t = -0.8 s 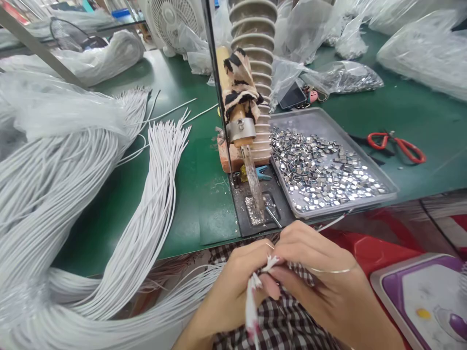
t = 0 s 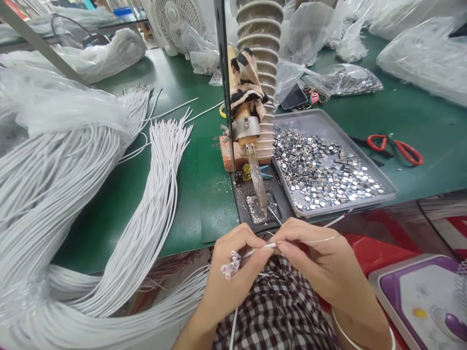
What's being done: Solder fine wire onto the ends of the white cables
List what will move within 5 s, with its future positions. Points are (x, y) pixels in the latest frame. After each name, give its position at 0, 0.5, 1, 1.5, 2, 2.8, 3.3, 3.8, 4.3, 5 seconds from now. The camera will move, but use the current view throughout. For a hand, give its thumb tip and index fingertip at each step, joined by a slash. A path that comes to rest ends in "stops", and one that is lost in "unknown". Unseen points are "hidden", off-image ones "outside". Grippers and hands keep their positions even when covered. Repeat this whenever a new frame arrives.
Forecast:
bunch of white cables: (233, 263) (234, 254) (229, 248) (228, 242) (229, 245) (234, 242) (238, 240) (231, 235) (230, 232) (229, 231)
thin solder wire: (318, 241) (318, 238) (327, 185) (330, 198) (331, 188) (328, 248) (330, 241) (340, 239) (331, 246) (325, 250)
small metal connector: hidden hidden hidden (297, 200) (295, 191) (275, 229) (274, 228) (272, 220) stops
left hand: (269, 245)/(268, 259) (268, 242)/(265, 258) (266, 237)/(272, 239) (260, 229)/(266, 240) (260, 231)/(266, 242) (263, 234)/(275, 246) (259, 232)/(268, 250) (255, 226)/(266, 243) (253, 225)/(265, 242) (253, 225)/(261, 242)
right hand: (279, 240)/(271, 254) (277, 237)/(269, 247) (299, 189)/(293, 194) (303, 191)/(294, 194) (298, 185)/(296, 190) (278, 228)/(278, 230) (298, 224)/(292, 200) (299, 223)/(296, 209) (285, 224)/(281, 221) (280, 229)/(275, 221)

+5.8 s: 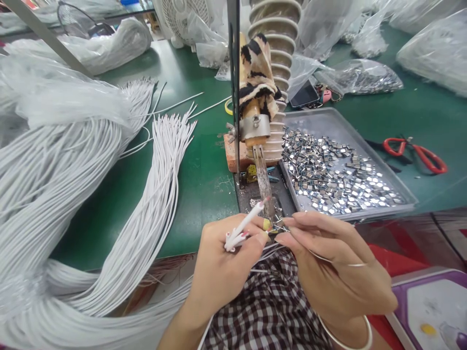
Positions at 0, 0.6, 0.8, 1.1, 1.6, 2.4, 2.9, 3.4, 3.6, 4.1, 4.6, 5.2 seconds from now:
bunch of white cables: (233, 241) (236, 242) (235, 245) (246, 260) (264, 280) (237, 275) (227, 272) (240, 258) (242, 256) (232, 250) (232, 248) (221, 232)
thin solder wire: (334, 262) (334, 266) (349, 268) (338, 250) (340, 299) (332, 271) (354, 190) (328, 244) (330, 248) (345, 242) (332, 273) (329, 264)
small metal connector: (278, 227) (279, 227) (283, 231) (287, 238) hidden hidden hidden hidden hidden hidden hidden hidden
small metal connector: hidden hidden hidden hidden hidden hidden (312, 195) (280, 234) (280, 236) (279, 230) (276, 225) (274, 222)
left hand: (259, 233)/(269, 255) (259, 234)/(265, 256) (260, 235)/(264, 255) (268, 244)/(274, 262) (305, 304)/(283, 301) (274, 263)/(276, 269) (268, 256)/(276, 261) (269, 239)/(275, 253) (268, 241)/(275, 256) (262, 237)/(272, 251) (260, 234)/(270, 249) (261, 230)/(267, 239)
right hand: (286, 234)/(289, 234) (283, 239)/(290, 240) (300, 237)/(297, 232) (294, 230)/(289, 233) (280, 272)/(274, 279) (286, 257)/(277, 268) (317, 189)/(314, 197) (288, 227)/(279, 236) (286, 227)/(279, 235) (304, 234)/(298, 230) (289, 240)/(283, 235) (281, 239)/(281, 230)

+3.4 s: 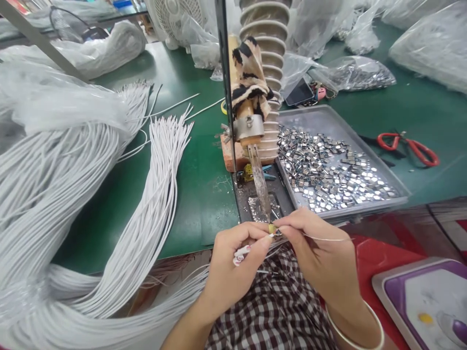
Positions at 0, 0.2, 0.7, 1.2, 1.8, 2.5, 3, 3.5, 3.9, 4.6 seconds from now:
bunch of white cables: (240, 255) (242, 253) (231, 248) (232, 245) (220, 230) (220, 256) (227, 268) (230, 267) (236, 269) (236, 251)
thin solder wire: (324, 238) (326, 242) (340, 236) (328, 266) (324, 257) (405, 244) (331, 269) (329, 265) (321, 242) (332, 221)
small metal connector: (278, 230) (278, 232) (277, 226) (274, 221) (271, 219) (350, 226) hidden hidden hidden hidden
left hand: (268, 236)/(274, 249) (267, 238)/(274, 252) (260, 234)/(270, 247) (258, 231)/(269, 245) (259, 227)/(265, 235) (253, 236)/(271, 253) (265, 254)/(264, 270) (265, 245)/(264, 261) (274, 256)/(269, 266) (264, 235)/(270, 248)
right hand: (285, 223)/(277, 233) (284, 223)/(277, 232) (301, 230)/(294, 225) (286, 236)/(280, 231) (279, 235)/(278, 225) (323, 229)/(336, 222) (279, 259)/(270, 268) (279, 253)/(269, 261) (280, 247)/(283, 271) (290, 214)/(289, 222)

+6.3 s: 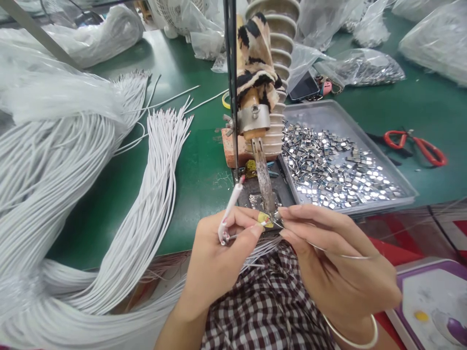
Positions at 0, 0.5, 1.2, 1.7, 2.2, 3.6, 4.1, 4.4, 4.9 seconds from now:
bunch of white cables: (224, 232) (224, 243) (251, 275) (237, 284) (228, 268) (239, 245) (230, 239) (233, 238) (234, 241)
thin solder wire: (339, 255) (338, 263) (332, 286) (330, 260) (325, 256) (331, 230) (348, 240) (348, 244) (337, 267)
small metal connector: (277, 220) (278, 227) (290, 194) (257, 186) (256, 191) hidden (229, 176) (235, 176) (232, 173)
left hand: (256, 225)/(259, 241) (260, 233)/(262, 247) (283, 269)/(279, 279) (275, 258)/(270, 280) (268, 251)/(269, 260) (261, 236)/(271, 255) (252, 233)/(259, 250) (252, 232)/(261, 253) (254, 228)/(262, 249)
right hand: (287, 229)/(282, 226) (292, 236)/(286, 228) (272, 264)/(269, 273) (284, 254)/(276, 267) (283, 250)/(273, 264) (289, 219)/(278, 220) (302, 226)/(297, 217) (308, 221)/(300, 212) (287, 234)/(286, 226)

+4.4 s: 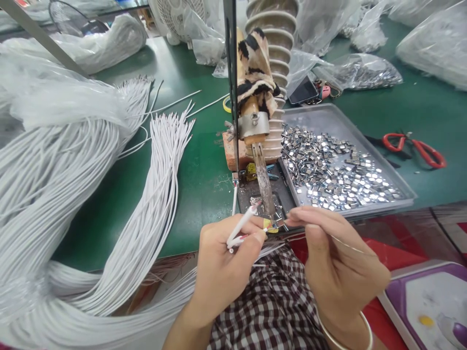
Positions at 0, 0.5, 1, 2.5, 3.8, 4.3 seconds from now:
bunch of white cables: (234, 240) (235, 243) (228, 230) (226, 270) (231, 262) (237, 259)
thin solder wire: (346, 245) (335, 268) (331, 260) (401, 242) (341, 183) (330, 241)
small metal connector: (236, 179) (233, 176) (229, 175) (199, 202) (193, 207) (204, 200)
small metal connector: hidden hidden hidden hidden (303, 192) (282, 231)
left hand: (253, 234)/(261, 254) (254, 230)/(262, 251) (253, 232)/(260, 248) (255, 243)/(275, 258) (257, 241)/(265, 247) (263, 239)/(273, 256)
right hand: (307, 223)/(299, 215) (287, 236)/(286, 228) (285, 233)/(284, 227) (325, 231)/(333, 226) (307, 195)/(307, 197) (284, 221)/(280, 231)

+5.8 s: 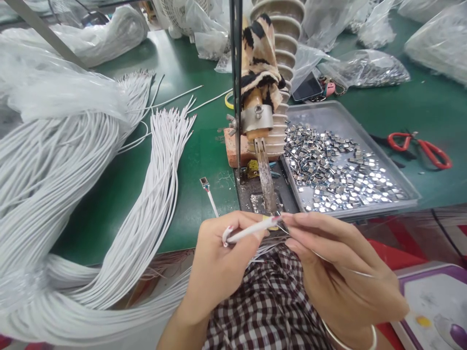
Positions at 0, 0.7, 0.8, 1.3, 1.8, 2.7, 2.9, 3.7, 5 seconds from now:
bunch of white cables: (230, 237) (232, 246) (245, 253) (289, 278) (263, 285) (241, 261) (236, 261) (240, 259) (222, 229)
thin solder wire: (343, 267) (347, 272) (366, 283) outside (369, 272) (357, 180) (364, 198) (330, 247) (340, 256)
small metal connector: (204, 183) (203, 191) (206, 194) (248, 195) (292, 196) (287, 204) (297, 211) (295, 208) (252, 183)
small metal connector: (282, 225) (285, 233) (295, 237) (326, 265) hidden hidden hidden hidden hidden
small metal connector: hidden hidden hidden hidden hidden (318, 184) (326, 186) (282, 241) (277, 218)
left hand: (257, 231)/(268, 245) (262, 238)/(269, 251) (269, 247)/(279, 261) (301, 274)/(317, 267) (294, 264)/(293, 277) (273, 245)/(284, 252) (266, 241)/(273, 251) (268, 243)/(275, 261) (257, 224)/(266, 237)
right hand: (288, 241)/(288, 231) (296, 248)/(300, 239) (310, 255)/(315, 247) (377, 291)/(380, 295) (302, 260)/(299, 270) (319, 181)/(319, 188) (326, 187)/(318, 198) (290, 236)/(279, 235) (284, 232)/(283, 226)

